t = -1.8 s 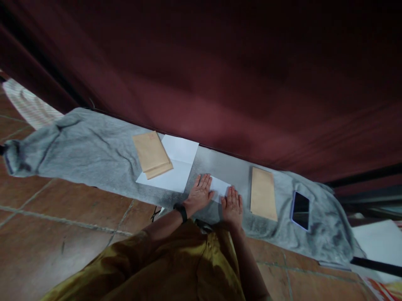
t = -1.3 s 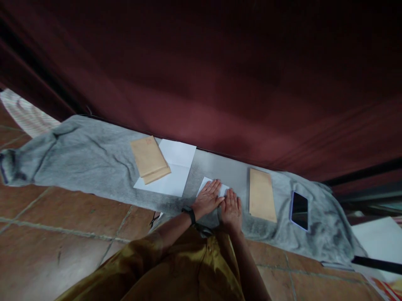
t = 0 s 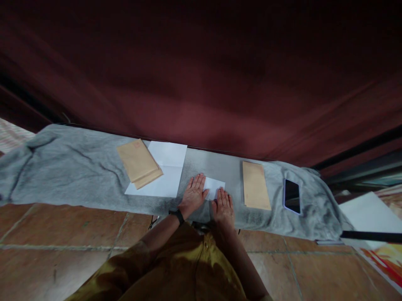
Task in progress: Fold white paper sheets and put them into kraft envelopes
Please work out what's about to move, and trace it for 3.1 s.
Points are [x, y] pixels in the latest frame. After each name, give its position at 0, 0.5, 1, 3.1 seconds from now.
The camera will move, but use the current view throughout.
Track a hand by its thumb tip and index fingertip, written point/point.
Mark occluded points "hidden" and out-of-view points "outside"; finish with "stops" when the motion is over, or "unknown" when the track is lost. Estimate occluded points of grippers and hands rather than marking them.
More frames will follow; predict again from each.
kraft envelope: [138, 160] [138, 160] [138, 160] [181, 191]
left hand: [206, 190]/[205, 178] [221, 198]/[225, 191] [224, 196]/[227, 186] [189, 210]/[185, 211]
right hand: [215, 203]/[218, 191] [218, 213]/[214, 202] [221, 212]/[216, 204] [199, 204]/[196, 200]

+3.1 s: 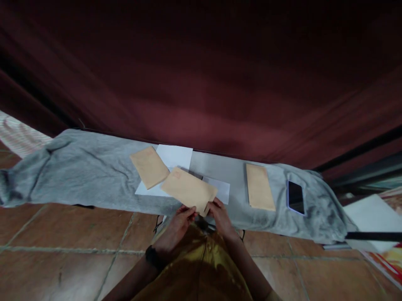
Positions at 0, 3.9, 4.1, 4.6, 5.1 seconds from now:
kraft envelope: [189, 191] [191, 204] [177, 200] [173, 203] [172, 203]
left hand: [197, 209]/[192, 210] [189, 212]/[199, 193] [176, 208]/[180, 186] [174, 212]/[178, 189] [174, 212]/[177, 189]
right hand: [206, 203]/[203, 199] [226, 197]/[221, 196] [220, 196]/[220, 187] [208, 195]/[209, 187] [209, 188]/[207, 178]

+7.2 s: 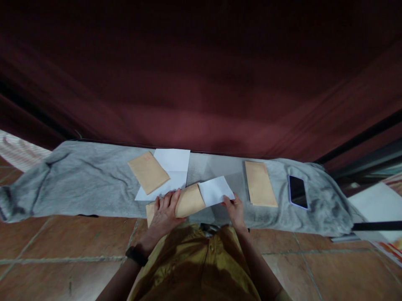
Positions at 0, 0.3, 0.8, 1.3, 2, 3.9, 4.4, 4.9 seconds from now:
kraft envelope: [177, 205] [180, 204] [184, 204] [187, 205] [190, 204] hidden [208, 184] [208, 184]
left hand: [182, 215]/[178, 191] [186, 215]/[183, 191] [190, 214]/[187, 190] [192, 219]/[191, 193] [193, 216]/[197, 193] unknown
right hand: [224, 196]/[224, 196] [217, 197]/[216, 197] [218, 196]/[219, 201] [215, 198]/[214, 203] [215, 206]/[213, 209] [228, 203]/[227, 197] [218, 207]/[211, 201] [217, 205]/[212, 200]

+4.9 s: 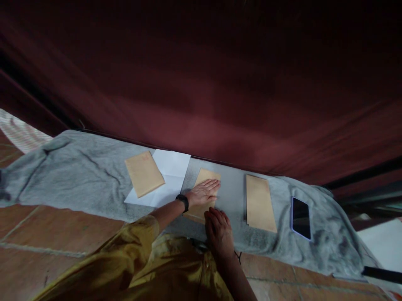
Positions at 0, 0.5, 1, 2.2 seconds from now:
left hand: [217, 199]/[220, 187] [209, 219]/[215, 204] [207, 231]/[211, 215] [195, 219]/[201, 218]
right hand: [211, 222]/[205, 215] [214, 224]/[208, 216] [207, 203]/[205, 190] [207, 218]/[203, 207]

